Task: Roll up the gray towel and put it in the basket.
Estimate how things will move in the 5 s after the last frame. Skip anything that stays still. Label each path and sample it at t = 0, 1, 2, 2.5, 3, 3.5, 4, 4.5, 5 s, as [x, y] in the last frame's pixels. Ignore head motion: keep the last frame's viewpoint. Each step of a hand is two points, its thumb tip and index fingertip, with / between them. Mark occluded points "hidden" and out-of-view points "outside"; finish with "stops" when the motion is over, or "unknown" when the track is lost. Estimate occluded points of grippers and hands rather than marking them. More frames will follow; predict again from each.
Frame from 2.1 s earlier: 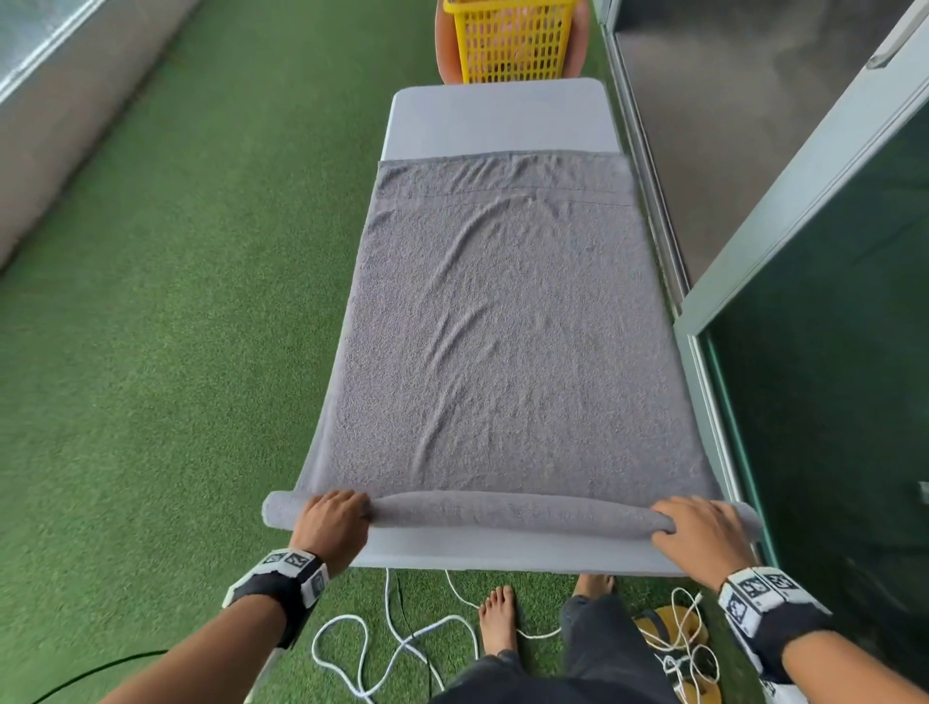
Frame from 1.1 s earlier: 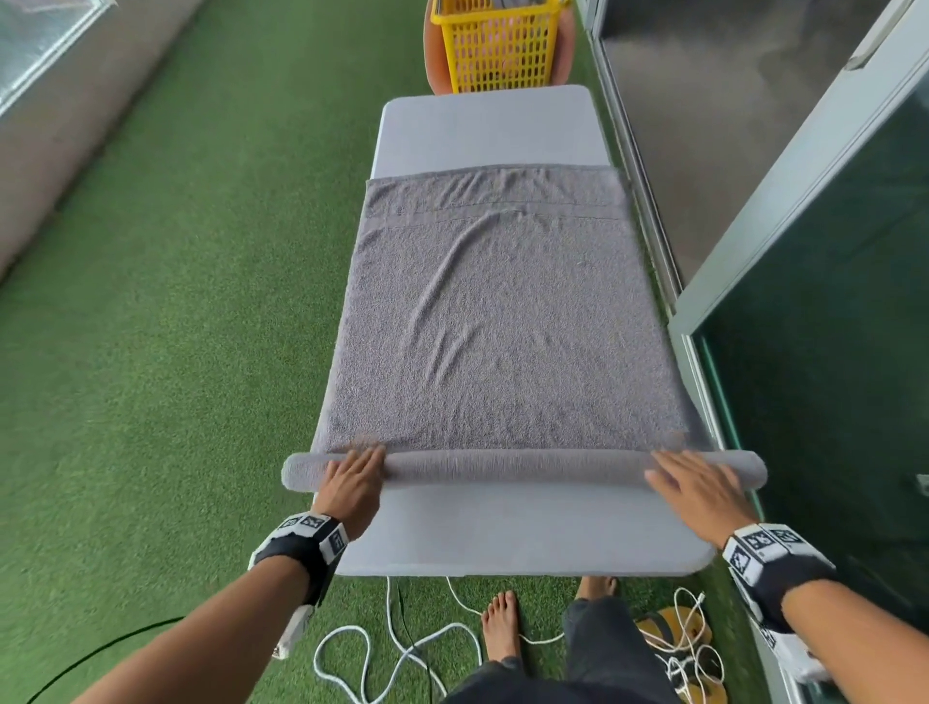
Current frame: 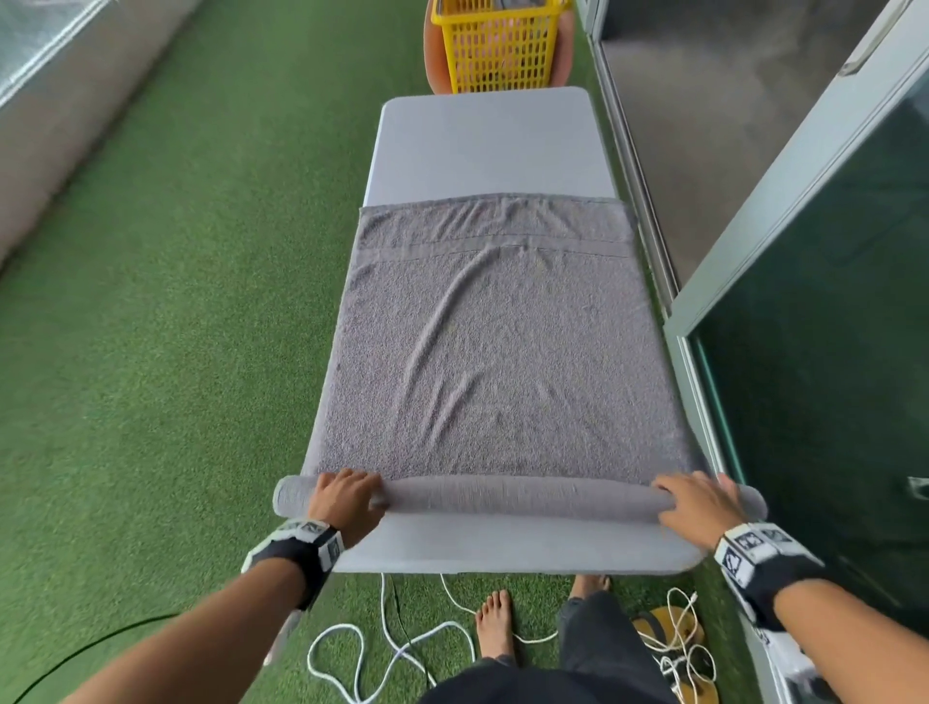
gray towel: [505, 370] [505, 388] [495, 406] [508, 420] [505, 417] [508, 443] [507, 429] [507, 440] [503, 441]
left hand: [379, 502]/[382, 488] [369, 494]/[360, 464] [318, 511]/[336, 490] [373, 489]/[361, 465] [372, 513]/[380, 490] [380, 533]/[378, 515] [393, 546]/[385, 483] [404, 528]/[394, 477] [406, 508]/[394, 465]
right hand: [662, 504]/[646, 485] [645, 484]/[641, 452] [630, 511]/[613, 477] [657, 492]/[661, 456] [657, 518]/[644, 469] [665, 531]/[651, 501] [640, 532]/[641, 478] [625, 507]/[633, 464] [623, 500]/[631, 457]

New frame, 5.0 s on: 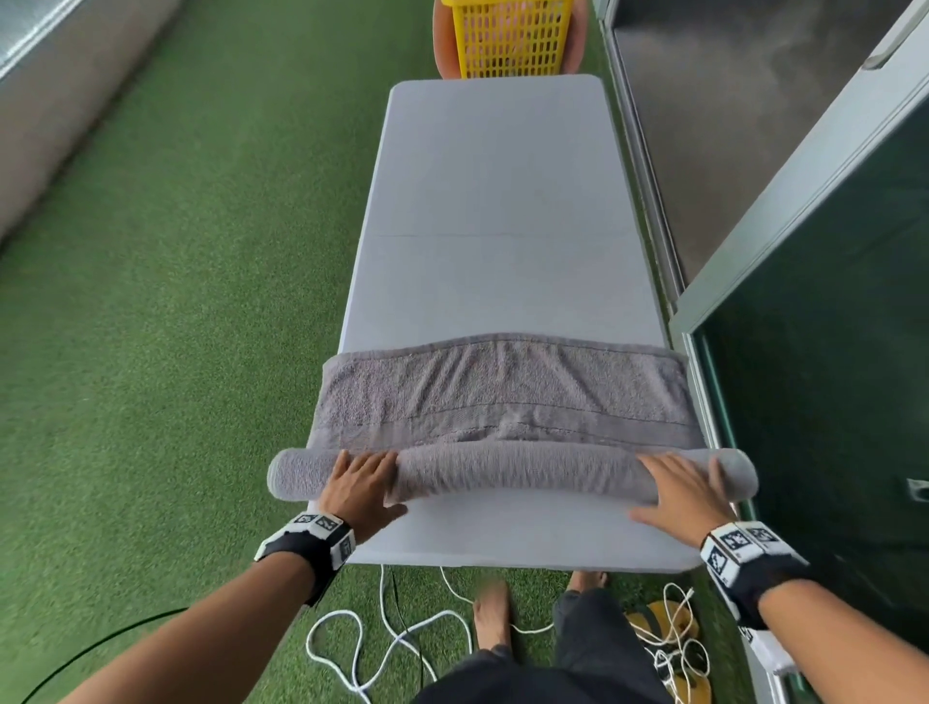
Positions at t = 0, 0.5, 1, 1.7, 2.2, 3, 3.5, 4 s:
gray towel: [508, 435] [514, 436] [514, 410] [504, 361] [517, 472] [519, 458] [447, 437] hidden
left hand: [410, 501]/[398, 457] [401, 476]/[401, 438] [406, 431]/[410, 402] [439, 433]/[417, 434] [512, 505]/[495, 515] outside/[427, 694] outside unknown
right hand: [628, 498]/[637, 455] [637, 488]/[633, 440] [641, 434]/[634, 401] [581, 446]/[601, 429] [536, 492]/[561, 472] [512, 482]/[541, 434] [441, 467]/[458, 404] unknown

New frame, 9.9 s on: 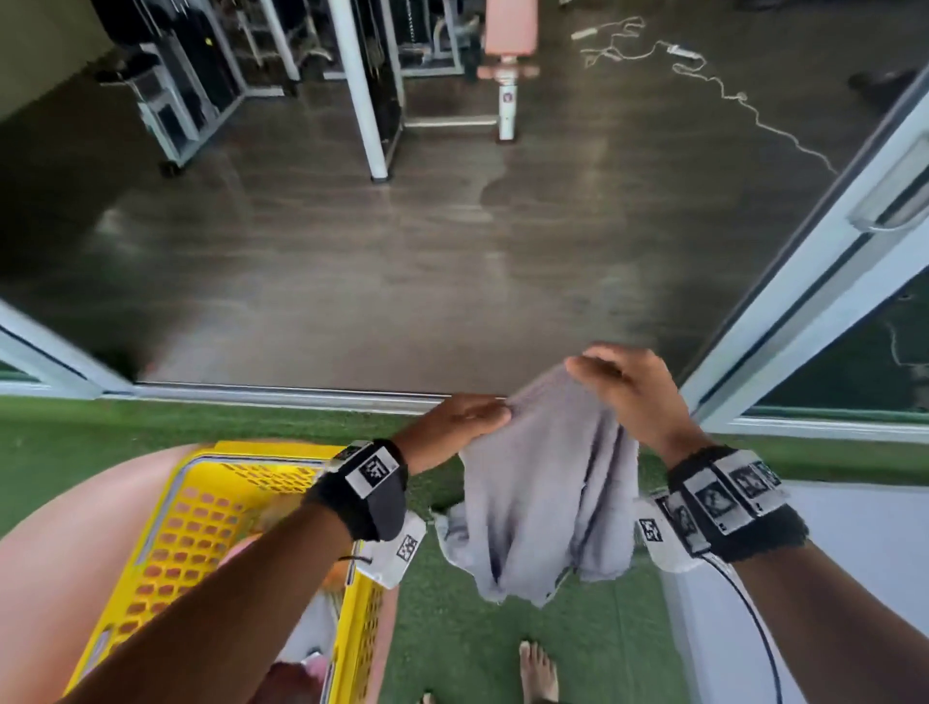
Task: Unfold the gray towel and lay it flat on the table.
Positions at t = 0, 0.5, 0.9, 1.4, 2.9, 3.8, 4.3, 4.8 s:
gray towel: [549, 486] [526, 510] [493, 489] [496, 520] [467, 516] [463, 533] [486, 513] [474, 528]
left hand: [505, 416]/[511, 428] [520, 432]/[519, 445] [483, 415]/[497, 428] [478, 411]/[471, 437] [449, 399]/[432, 428] [460, 406]/[444, 429] [469, 393]/[465, 411] [458, 377]/[462, 375]
right hand: [569, 366]/[595, 389] [582, 370]/[571, 385] [556, 362]/[548, 389] [505, 414]/[509, 436] [472, 402]/[462, 404] [483, 384]/[484, 405] [491, 348]/[494, 375] [465, 426]/[497, 442]

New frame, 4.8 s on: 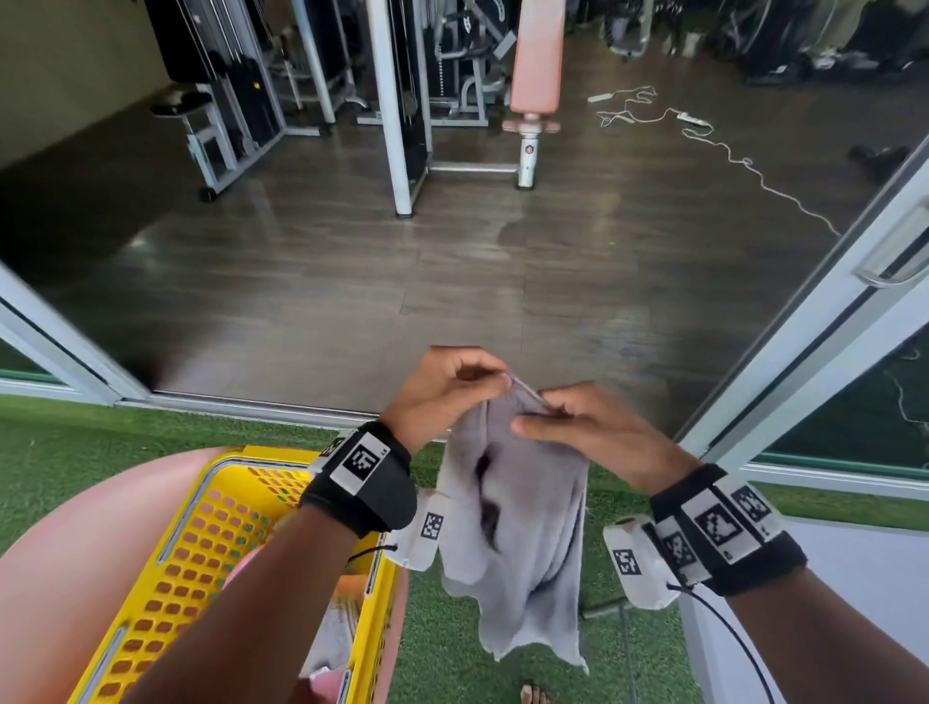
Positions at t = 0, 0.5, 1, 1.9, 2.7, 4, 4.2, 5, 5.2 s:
gray towel: [515, 523] [515, 511] [512, 520] [492, 515] [536, 483] outside outside outside outside
left hand: [506, 382]/[512, 378] [509, 408]/[515, 410] [496, 391]/[506, 387] [502, 384]/[508, 393] [505, 382]/[493, 414] outside outside outside outside
right hand: [515, 423]/[545, 439] [547, 369]/[546, 390] [510, 430]/[522, 447] [520, 386]/[504, 381] [596, 297]/[585, 337] outside outside [723, 578]/[697, 573] [819, 664]/[771, 635]

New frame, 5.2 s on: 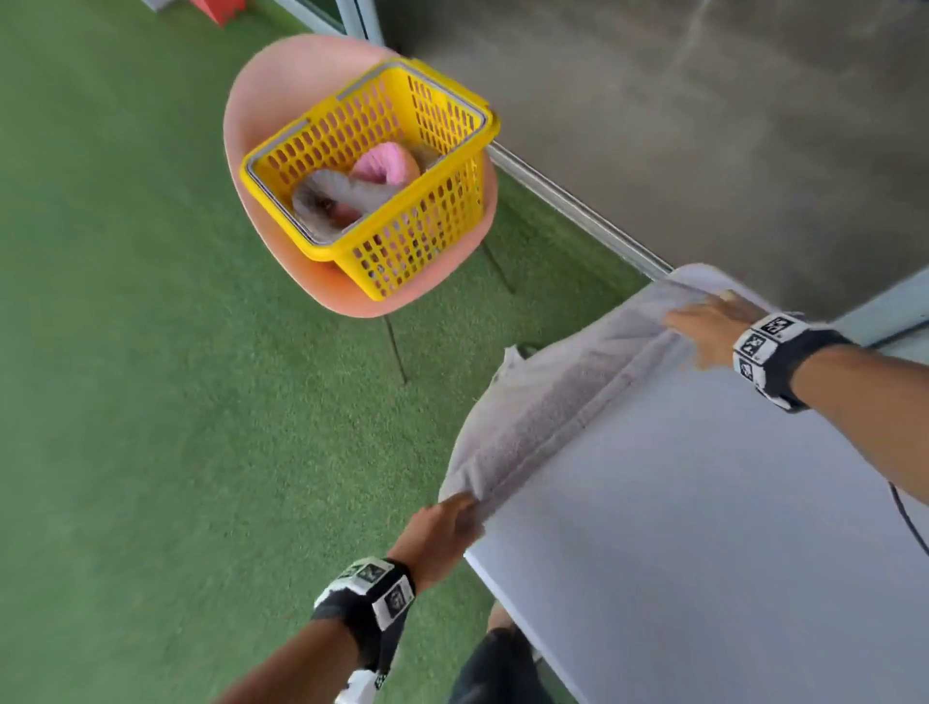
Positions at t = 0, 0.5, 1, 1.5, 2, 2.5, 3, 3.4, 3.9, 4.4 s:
gray towel: [569, 389] [531, 388] [545, 377] [540, 370] [658, 451] [657, 459] [662, 457] [695, 504] outside outside
left hand: [483, 523]/[487, 511] [413, 427]/[421, 421] [420, 457]/[425, 447] [435, 493]/[426, 468] outside/[653, 674] [605, 689]/[659, 620] [606, 652]/[662, 630] outside outside outside
right hand: [688, 361]/[672, 331] [737, 263]/[729, 256] [730, 247]/[714, 246] [693, 273]/[660, 274] [923, 437]/[917, 420] [763, 458]/[793, 410] [796, 448]/[790, 424] outside/[921, 495] outside outside

